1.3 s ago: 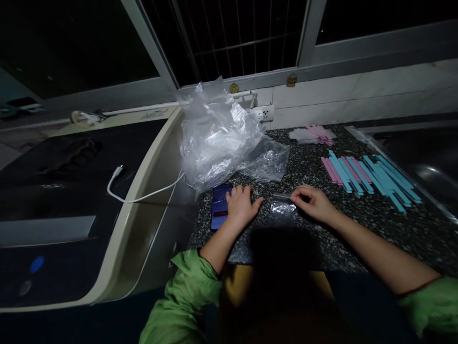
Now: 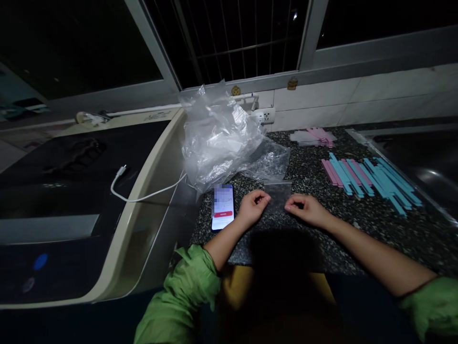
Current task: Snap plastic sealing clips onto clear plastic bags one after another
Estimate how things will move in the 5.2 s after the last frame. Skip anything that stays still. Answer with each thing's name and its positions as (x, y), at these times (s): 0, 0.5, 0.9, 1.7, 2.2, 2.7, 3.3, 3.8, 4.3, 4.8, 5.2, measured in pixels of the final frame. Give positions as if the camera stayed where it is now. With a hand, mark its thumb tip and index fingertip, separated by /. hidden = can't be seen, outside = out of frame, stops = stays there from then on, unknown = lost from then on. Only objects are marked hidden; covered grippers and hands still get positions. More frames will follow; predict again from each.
small clear plastic bag: (277, 198) (273, 203) (270, 204) (271, 206) (271, 205) (270, 206) (270, 206) (271, 208) stops
pink sealing clip: (329, 173) (329, 173) (329, 171) (321, 174) (308, 175) (287, 185) (279, 194) (278, 196) stops
left hand: (269, 198)/(269, 200) (267, 193)/(270, 197) (264, 193)/(265, 196) (269, 200)/(268, 203) (271, 197)/(267, 201) (267, 198)/(268, 202) (271, 196)/(266, 203) (270, 195)/(270, 199) (275, 197)/(271, 202) (280, 201)/(275, 202) (277, 201)/(272, 201)
right hand: (284, 207)/(288, 210) (281, 211)/(287, 217) (327, 175)/(328, 176) (323, 179)/(330, 179) (314, 181)/(320, 182) (297, 191)/(301, 192) (292, 200)/(294, 198) (290, 202)/(291, 200) (284, 207)/(286, 198) (284, 204)/(284, 202) (285, 203)/(284, 201)

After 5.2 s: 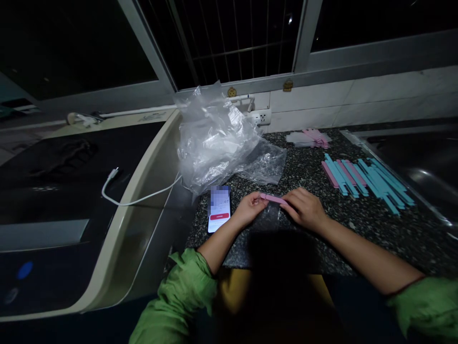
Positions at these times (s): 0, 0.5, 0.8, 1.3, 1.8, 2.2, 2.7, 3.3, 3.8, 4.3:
left hand: (273, 202)/(268, 203) (267, 193)/(264, 207) stops

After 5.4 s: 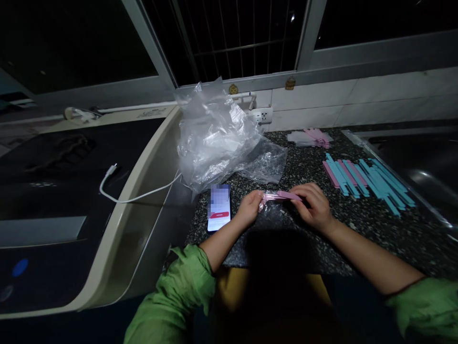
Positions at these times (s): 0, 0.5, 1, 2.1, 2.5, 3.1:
small clear plastic bag: (271, 209) (270, 209) (269, 209) (250, 204) stops
left hand: (267, 190)/(262, 202) (266, 188)/(261, 201) (266, 189)/(261, 201) (241, 187)/(245, 199) (243, 184)/(246, 197) (244, 185)/(246, 194)
right hand: (292, 199)/(290, 196) (295, 197)/(293, 194) (298, 196)/(296, 193) (291, 194)/(289, 191) (295, 194)/(294, 191) (300, 193)/(297, 190)

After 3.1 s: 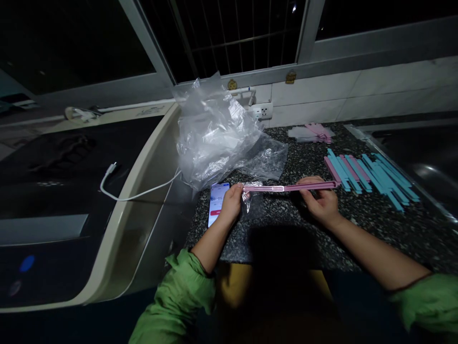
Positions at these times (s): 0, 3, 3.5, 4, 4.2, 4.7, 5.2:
pink sealing clip: (286, 188) (288, 201) stops
left hand: (244, 182)/(246, 191) (249, 182)/(249, 196) (248, 182)/(248, 196) (249, 182)/(249, 195) (250, 183)/(250, 196) (252, 183)/(252, 197) (255, 183)/(253, 196)

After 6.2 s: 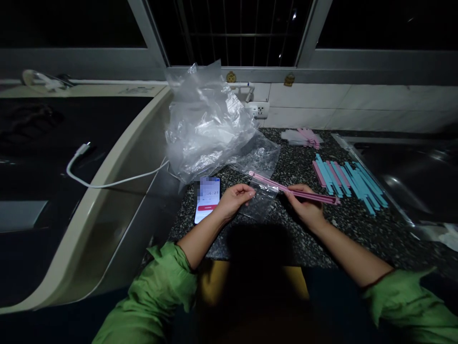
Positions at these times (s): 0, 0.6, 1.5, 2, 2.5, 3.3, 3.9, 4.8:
pink sealing clip: (288, 190) (278, 195) (277, 196) (276, 195) (276, 193) (270, 190) (267, 190) (262, 191)
left hand: (258, 193)/(253, 192) (259, 189)/(254, 194) (259, 190)/(253, 199) (257, 189)/(251, 198) (256, 188)/(251, 198) (258, 189)/(251, 203) stops
right hand: (286, 191)/(287, 189) (278, 197)/(278, 196) (277, 198)/(277, 197) (277, 198)/(278, 193) (280, 196)/(280, 193) (280, 196)/(279, 194) (279, 197)/(277, 194) (277, 198)/(274, 196)

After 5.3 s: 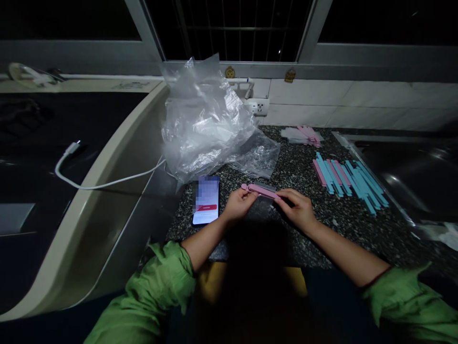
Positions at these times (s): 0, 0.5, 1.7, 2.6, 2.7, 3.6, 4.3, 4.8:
small clear plastic bag: (261, 204) (261, 204) (250, 202) (256, 209) (256, 209) (257, 209) (264, 205) (259, 204)
pink sealing clip: (261, 191) (261, 191) (251, 187) (259, 197) (259, 197) (259, 197) (267, 188) (262, 191)
left hand: (265, 192)/(261, 197) (263, 193)/(259, 196) (245, 184)/(244, 189) (259, 195)/(256, 199) (259, 195)/(257, 199) (259, 193)/(256, 200) (262, 198)/(257, 206) (256, 190)/(255, 191)
right hand: (276, 198)/(273, 196) (276, 199)/(273, 197) (264, 194)/(262, 192) (263, 205)/(263, 204) (262, 204)/(263, 204) (263, 203)/(263, 203) (271, 192)/(272, 193) (266, 202)/(265, 196)

